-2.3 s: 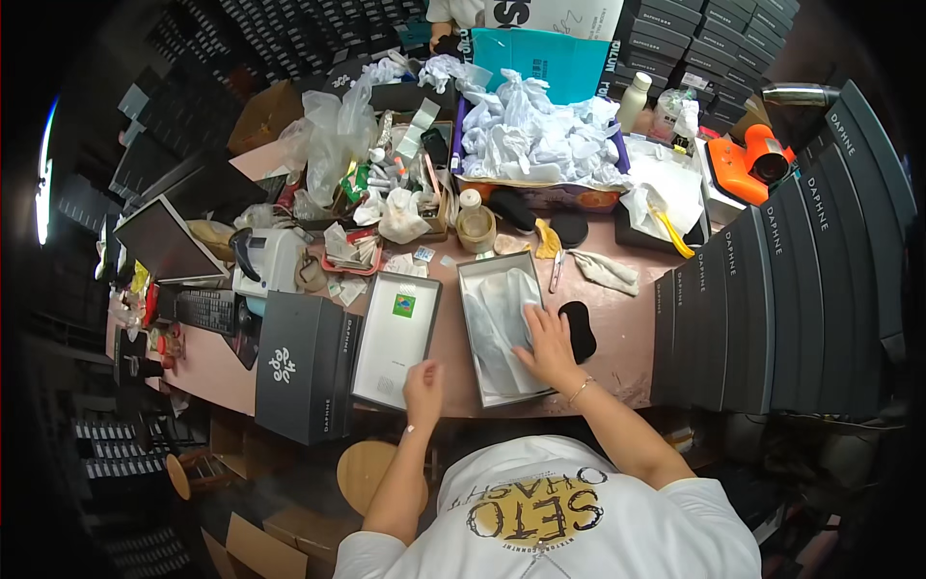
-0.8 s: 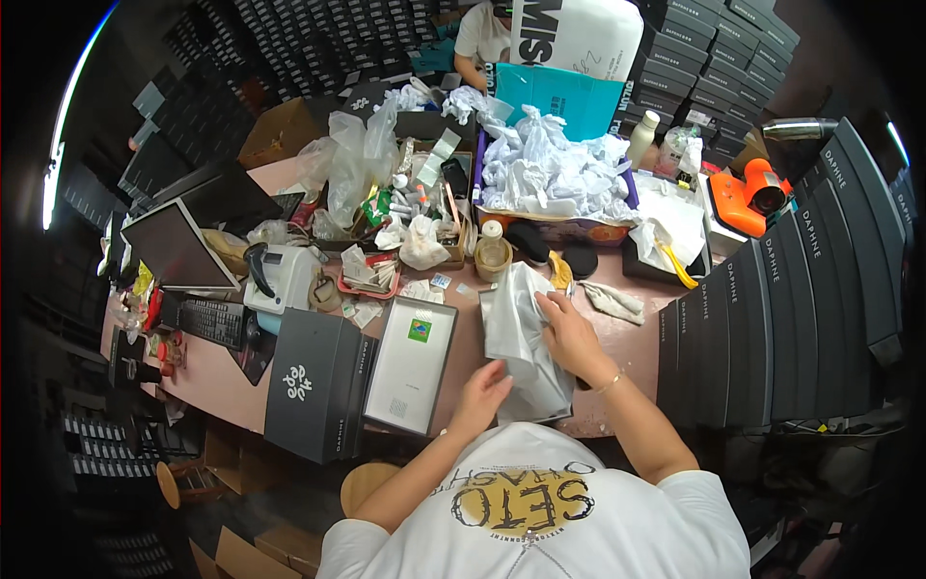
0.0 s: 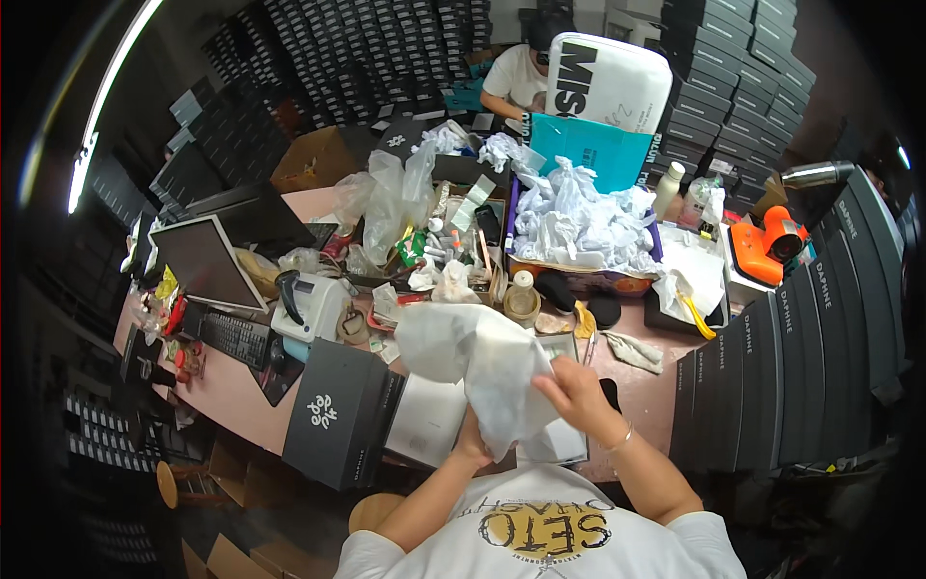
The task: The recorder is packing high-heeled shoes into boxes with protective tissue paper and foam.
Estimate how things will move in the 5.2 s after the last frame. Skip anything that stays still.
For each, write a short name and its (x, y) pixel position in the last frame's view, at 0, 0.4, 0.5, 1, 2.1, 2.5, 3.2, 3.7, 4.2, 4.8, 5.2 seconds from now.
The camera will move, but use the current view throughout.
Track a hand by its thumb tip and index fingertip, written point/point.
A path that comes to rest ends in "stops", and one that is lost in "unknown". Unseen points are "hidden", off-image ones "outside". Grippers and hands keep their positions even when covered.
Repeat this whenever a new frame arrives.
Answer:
black high-heeled shoe in white wrapper: (489, 376) (469, 372) (496, 383) (488, 382) (535, 376) (507, 396) (650, 382) (548, 357) (554, 374) stops
black high-heeled shoe in white wrapper: hidden hidden hidden hidden hidden hidden (522, 390) (522, 390) (522, 390) (509, 390) (479, 395)
left hand: (488, 395)/(508, 378) (486, 395)/(498, 373) (483, 386)/(498, 366) (488, 404)/(508, 386) (492, 430)/(490, 395) (510, 414)/(501, 384) (635, 380)/(654, 369) (540, 419)/(542, 400) (514, 393)/(519, 376) (520, 423)/(494, 388) (434, 381)/(454, 363)
right hand: (535, 396)/(548, 384) (568, 419)/(575, 373) (542, 422)/(543, 314) (518, 460)/(508, 443) (605, 342)/(581, 354) (559, 354)/(556, 345) (632, 423)/(634, 403) (562, 409)/(558, 371) (544, 428)/(537, 406) (519, 446)/(518, 399) (565, 392)/(558, 388)

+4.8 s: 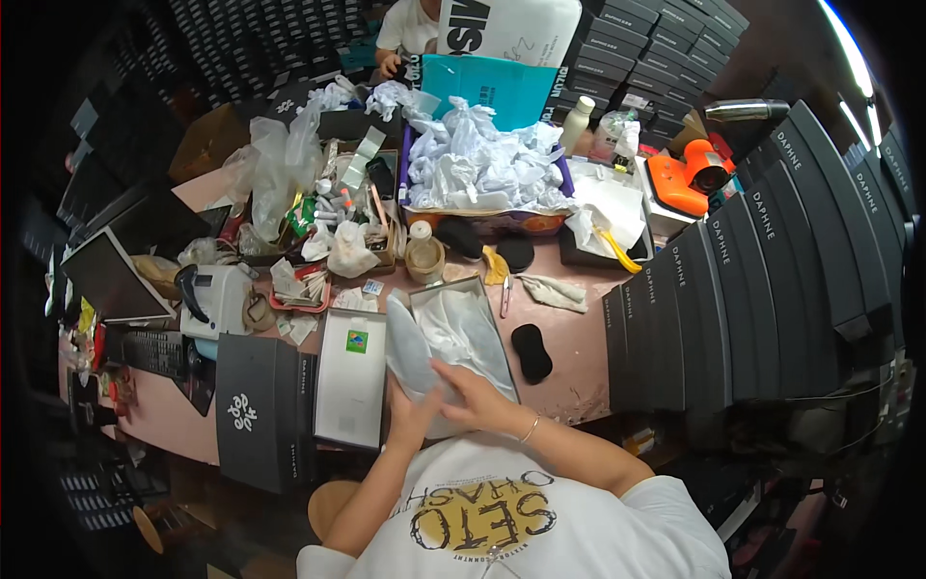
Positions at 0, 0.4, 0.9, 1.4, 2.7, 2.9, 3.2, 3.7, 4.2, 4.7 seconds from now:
black high-heeled shoe in white wrapper: (414, 359) (379, 372) (380, 375) (402, 377) (445, 393) (457, 391) (447, 413) (431, 402) (421, 429) (416, 427)
left hand: (439, 388)/(405, 354) (333, 363)/(354, 337) (335, 363)/(331, 352) (358, 358)/(355, 342) (383, 384)/(401, 390) (370, 385)/(383, 391) (358, 345)/(369, 354) (440, 435)/(434, 404) (407, 431)/(413, 403) (419, 410)/(421, 394)
right hand: (444, 414)/(431, 363) (481, 348)/(472, 344) (496, 377)/(511, 372) (483, 409)/(469, 398) (446, 411)/(435, 390) (460, 400)/(447, 383) (466, 399)/(443, 403) (448, 401)/(430, 399) (457, 407)/(437, 422) (455, 415)/(426, 429)

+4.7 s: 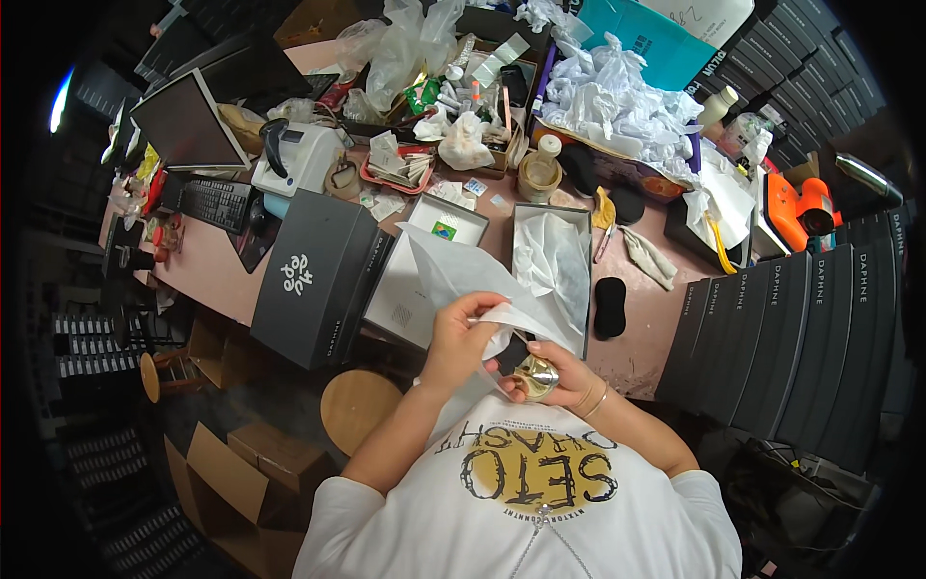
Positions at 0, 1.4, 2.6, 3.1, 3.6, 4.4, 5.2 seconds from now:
grey shoebox base: (551, 278) (551, 278) (551, 278) (551, 278) (551, 278) (553, 285) (504, 320)
grey shoebox lid: (420, 268) (420, 268) (420, 268) (420, 268) (420, 268) (443, 268) (507, 305)
black high-heeled shoe in white wrapper: (506, 336) (507, 284) (546, 363) (528, 327) (546, 295) (540, 295) hidden
left hand: (498, 322)/(506, 306) (475, 285)/(494, 279) (542, 298)/(547, 290) (560, 297)/(561, 295) (538, 294)/(551, 274) (434, 322)/(424, 315) (468, 312)/(472, 305)
right hand: (531, 340)/(494, 345) (522, 284)/(493, 261) (545, 397)/(558, 385) (531, 332)/(531, 327) (585, 306)/(587, 294) (582, 333)/(595, 297) (532, 313)/(538, 313)

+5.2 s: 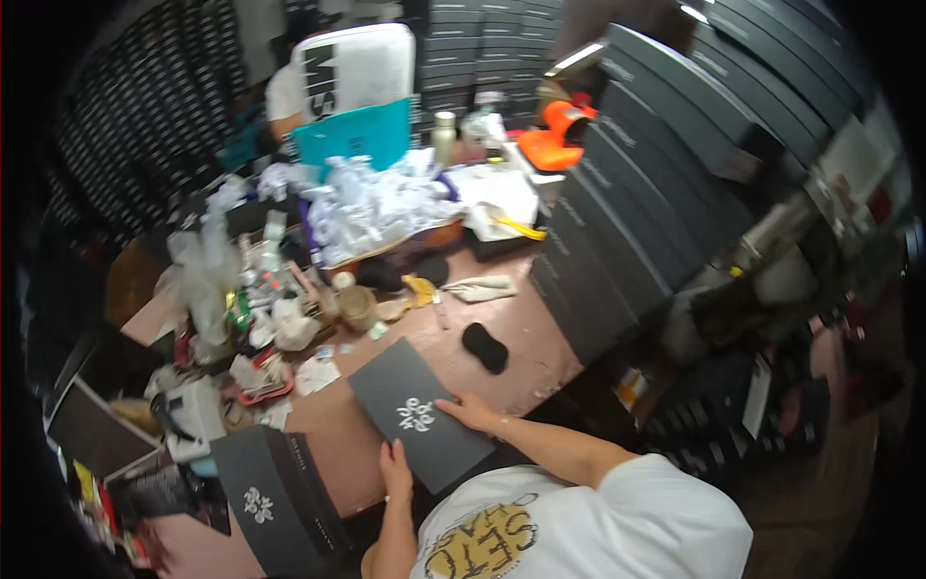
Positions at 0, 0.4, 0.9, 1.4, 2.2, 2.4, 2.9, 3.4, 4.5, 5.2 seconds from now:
grey shoebox base: (424, 424) (440, 343) (779, 116) (819, 126) hidden hidden hidden hidden hidden hidden
grey shoebox lid: (418, 413) (393, 351) (836, 114) (814, 95) hidden hidden hidden hidden hidden hidden
grey shoebox base: (301, 499) (301, 499) (301, 499) (301, 499) (287, 520) (390, 453) (406, 411) stops
grey shoebox lid: (260, 504) (260, 504) (260, 504) (260, 504) (284, 498) (393, 442) (411, 421) (411, 421) (404, 427) (308, 450)
left hand: (397, 440)/(396, 434) (371, 394)/(395, 364) (730, 57)/(701, 67) (734, 404)/(771, 366) (307, 555)/(267, 552) (396, 462)/(344, 454) (458, 402)/(454, 394) (405, 381)/(399, 378) (409, 460)/(407, 466) (380, 423)/(364, 410)
right hand: (438, 402)/(445, 399) (486, 455)/(495, 354) (814, 124)/(794, 101) (784, 269)/(791, 242) (314, 470)/(318, 445) (421, 423)/(416, 408) (451, 422)/(445, 413) (453, 421)/(445, 407) (455, 424)/(457, 419) (464, 401)/(454, 389)

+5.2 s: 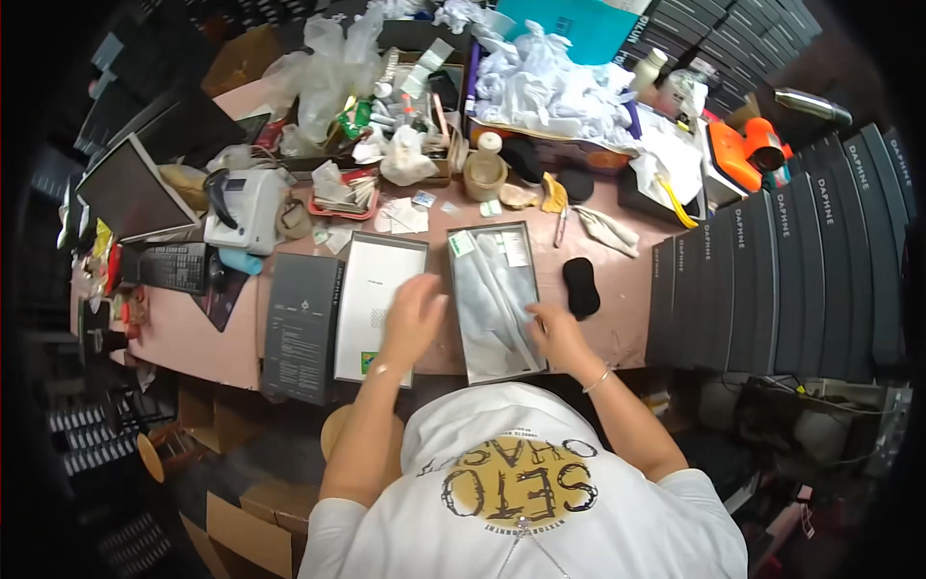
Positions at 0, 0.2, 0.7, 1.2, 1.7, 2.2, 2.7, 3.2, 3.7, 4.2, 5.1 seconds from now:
black pointed high-heeled shoe: (506, 297) (506, 297) (534, 292) (469, 261) (452, 299) (446, 320) (457, 354) (448, 300) (476, 332) (446, 360) (440, 314)
white tissue shoe bag: (503, 297) (503, 297) (530, 289) (471, 255) (451, 305) (455, 323) (451, 322) (439, 289) (373, 254) (402, 245) (402, 245)
left hand: (441, 301)/(432, 280) (499, 327)/(501, 299) (484, 326)/(493, 301) (470, 337)/(451, 300) (413, 282)/(455, 272) (372, 291)/(431, 270) (429, 315)/(449, 296) (391, 287)/(412, 264) (251, 202)/(272, 185) (466, 321)/(487, 354) (436, 330)/(433, 308)
right hand: (532, 327)/(529, 309) (519, 301)/(516, 278) (552, 283)/(527, 263) (497, 270)/(501, 239) (492, 304)/(484, 281) (517, 310)/(512, 303) (485, 305)/(481, 297) (464, 358)/(455, 325) (505, 377)/(496, 320) (538, 349)/(490, 348) (444, 329)/(437, 307)

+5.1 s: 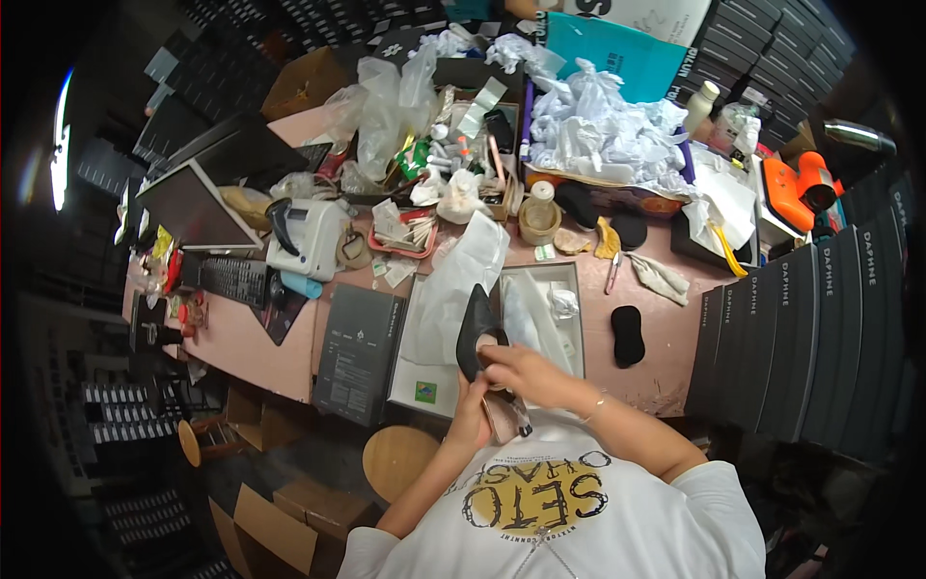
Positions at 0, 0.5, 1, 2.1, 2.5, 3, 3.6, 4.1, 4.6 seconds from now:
black pointed high-heeled shoe: (486, 359) (482, 357) (493, 376) (504, 354) (475, 344) (415, 320) stops
black pointed high-heeled shoe: (524, 318) (524, 318) (524, 318) (524, 318) (524, 318) (512, 349) (513, 341) (534, 366) (627, 346)
white tissue shoe bag: (524, 318) (524, 318) (524, 318) (524, 318) (524, 318) (515, 337) (509, 337) (474, 365) (551, 377)
left hand: (482, 374)/(481, 352) (449, 318)/(485, 332) (474, 323)/(489, 319) (516, 392)/(507, 355) (470, 363)/(484, 350) (532, 412)/(518, 367) (448, 360)/(472, 345) (391, 361)/(411, 349) (506, 332)/(499, 298)
right hand: (488, 375)/(485, 351) (456, 368)/(474, 364) (498, 433)/(501, 400) (510, 366)/(506, 351) (525, 352)/(533, 327) (518, 361)/(532, 328) (491, 418)/(485, 409) (572, 385)/(576, 366) (636, 359)/(645, 352)

